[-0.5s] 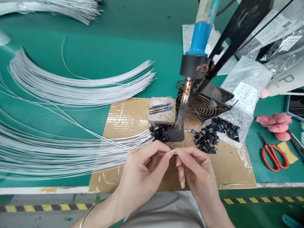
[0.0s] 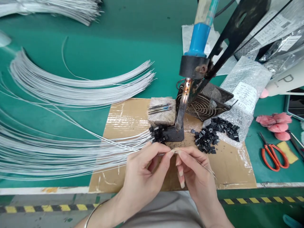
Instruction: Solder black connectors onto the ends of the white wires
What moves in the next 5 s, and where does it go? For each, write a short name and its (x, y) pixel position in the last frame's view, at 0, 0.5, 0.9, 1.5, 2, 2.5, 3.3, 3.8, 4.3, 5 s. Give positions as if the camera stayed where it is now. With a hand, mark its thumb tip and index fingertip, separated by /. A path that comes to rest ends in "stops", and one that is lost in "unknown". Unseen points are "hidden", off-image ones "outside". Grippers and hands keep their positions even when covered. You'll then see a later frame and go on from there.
thin solder wire: (203, 166) (203, 167) (202, 168) (202, 167) (205, 163) (202, 166) (242, 186) (241, 183) (217, 169) (211, 171)
small black connector: hidden hidden hidden hidden hidden hidden (214, 152) (216, 151) (186, 153) (177, 153)
left hand: (139, 149)/(144, 160) (139, 149)/(144, 159) (139, 149)/(144, 157) (139, 148)/(143, 155) (140, 151)/(144, 159) (138, 150)/(144, 156) (136, 148)/(141, 151) (137, 148)/(141, 153) (137, 146)/(140, 153) (142, 149)/(146, 157)
right hand: (150, 150)/(147, 152) (151, 149)/(148, 154) (151, 149)/(148, 155) (149, 149)/(146, 150) (150, 151)/(150, 156) (151, 150)/(149, 151) (186, 150)/(188, 149) (187, 149)/(188, 149) (159, 147)/(158, 147) (152, 147)/(149, 146)

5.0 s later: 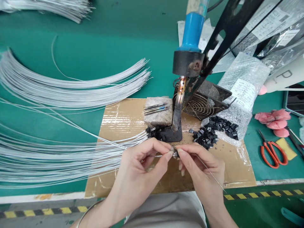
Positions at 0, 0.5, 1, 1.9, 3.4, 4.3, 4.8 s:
pair of white wires: (85, 132) (85, 129) (84, 128) (84, 125) stops
thin solder wire: (211, 173) (204, 168) (198, 164) (197, 158) (196, 160) stops
small black connector: (176, 154) (176, 145) (174, 136) (174, 132) stops
left hand: (140, 151)/(143, 159) (139, 143)/(141, 150) (140, 135)/(141, 140) (141, 131)/(142, 136) stops
right hand: (149, 148)/(147, 148) (172, 148)/(164, 144) (156, 148)/(160, 156) (157, 143)/(160, 152) stops

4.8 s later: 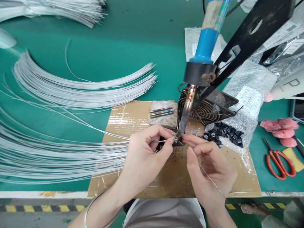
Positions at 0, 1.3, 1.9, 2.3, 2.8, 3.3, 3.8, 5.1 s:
right hand: (160, 147)/(163, 158) (160, 146)/(161, 156) (158, 147)/(160, 155) (157, 148)/(159, 155) (158, 149)/(160, 158) (158, 147)/(159, 156) stops

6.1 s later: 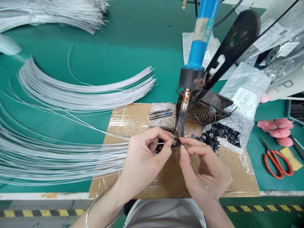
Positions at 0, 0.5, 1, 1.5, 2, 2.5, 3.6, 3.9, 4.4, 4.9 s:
pair of white wires: (92, 128) (93, 128) (92, 127) (92, 128) (82, 140) hidden hidden hidden hidden hidden
pair of white wires: hidden hidden hidden hidden hidden hidden (61, 122) (85, 130) (96, 142) (103, 149)
thin solder wire: (197, 172) (198, 172) (198, 172) (198, 172) (212, 174) (239, 154) (243, 159) (207, 172) (181, 184) (178, 190)
small black connector: (178, 142) (178, 143) (179, 143) (178, 142) (163, 144) hidden hidden hidden hidden hidden
left hand: (142, 139)/(144, 145) (142, 140)/(144, 146) (142, 140)/(144, 146) (141, 141)/(143, 147) (120, 150)/(130, 153) (103, 128)/(103, 125) (97, 130)/(97, 140) (115, 146)/(112, 157) (120, 178)/(119, 187) (88, 135)/(92, 136)
right hand: (153, 148)/(155, 155) (153, 147)/(154, 154) (153, 148)/(153, 153) (153, 148)/(153, 154) (208, 143)/(200, 144) (228, 147)/(213, 148) (236, 156)/(208, 151) (182, 156)/(172, 161) (138, 175)/(139, 192) (135, 183)/(133, 198)

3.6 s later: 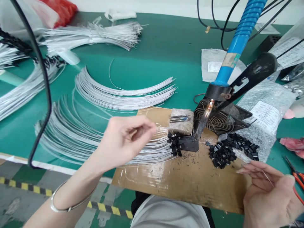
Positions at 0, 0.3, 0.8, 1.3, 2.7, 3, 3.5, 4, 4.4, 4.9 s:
pair of white wires: (102, 118) (114, 127) (119, 138) (123, 146) (112, 137) (114, 138) (114, 139) stops
thin solder wire: (267, 178) (224, 184) (197, 188) (193, 195) (217, 171) (212, 181) stops
left hand: (125, 128)/(124, 136) (136, 144)/(132, 153) (138, 173)/(136, 181) (111, 132)/(113, 134) (150, 157)/(149, 164) (152, 156)/(151, 163) (150, 157)/(149, 166) (150, 159)/(150, 168) (151, 158)/(151, 168) (151, 159)/(153, 167)
right hand: (259, 173)/(226, 166) (197, 164)/(186, 169) (154, 174)/(154, 190) (150, 182)/(148, 195) (199, 157)/(170, 156) (165, 159)/(157, 158) (160, 161)/(157, 161) (162, 161)/(159, 164) (162, 161)/(157, 164) (162, 160)/(157, 161)

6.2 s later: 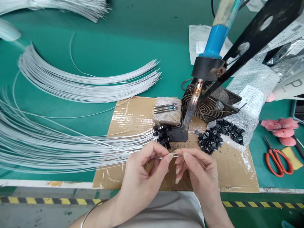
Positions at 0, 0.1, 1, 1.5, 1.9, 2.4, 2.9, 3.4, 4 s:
thin solder wire: (207, 169) (204, 169) (204, 167) (206, 166) (203, 167) (215, 177) (240, 189) (244, 191) (214, 172)
small black connector: hidden hidden hidden hidden hidden hidden (210, 152) (216, 155) (181, 154)
left hand: (140, 152)/(139, 162) (139, 151)/(139, 161) (138, 153)/(140, 160) (139, 153)/(140, 161) (138, 152)/(141, 159) (139, 149)/(141, 154) (140, 149)/(143, 155) (138, 149)/(141, 155) (142, 151)/(146, 159)
right hand: (155, 153)/(147, 153) (151, 154)/(147, 153) (151, 154)/(148, 156) (152, 154)/(149, 158) (152, 152)/(149, 154) (166, 153)/(159, 150) (184, 152)/(184, 151) (189, 153)/(189, 153) (155, 149)/(154, 148)

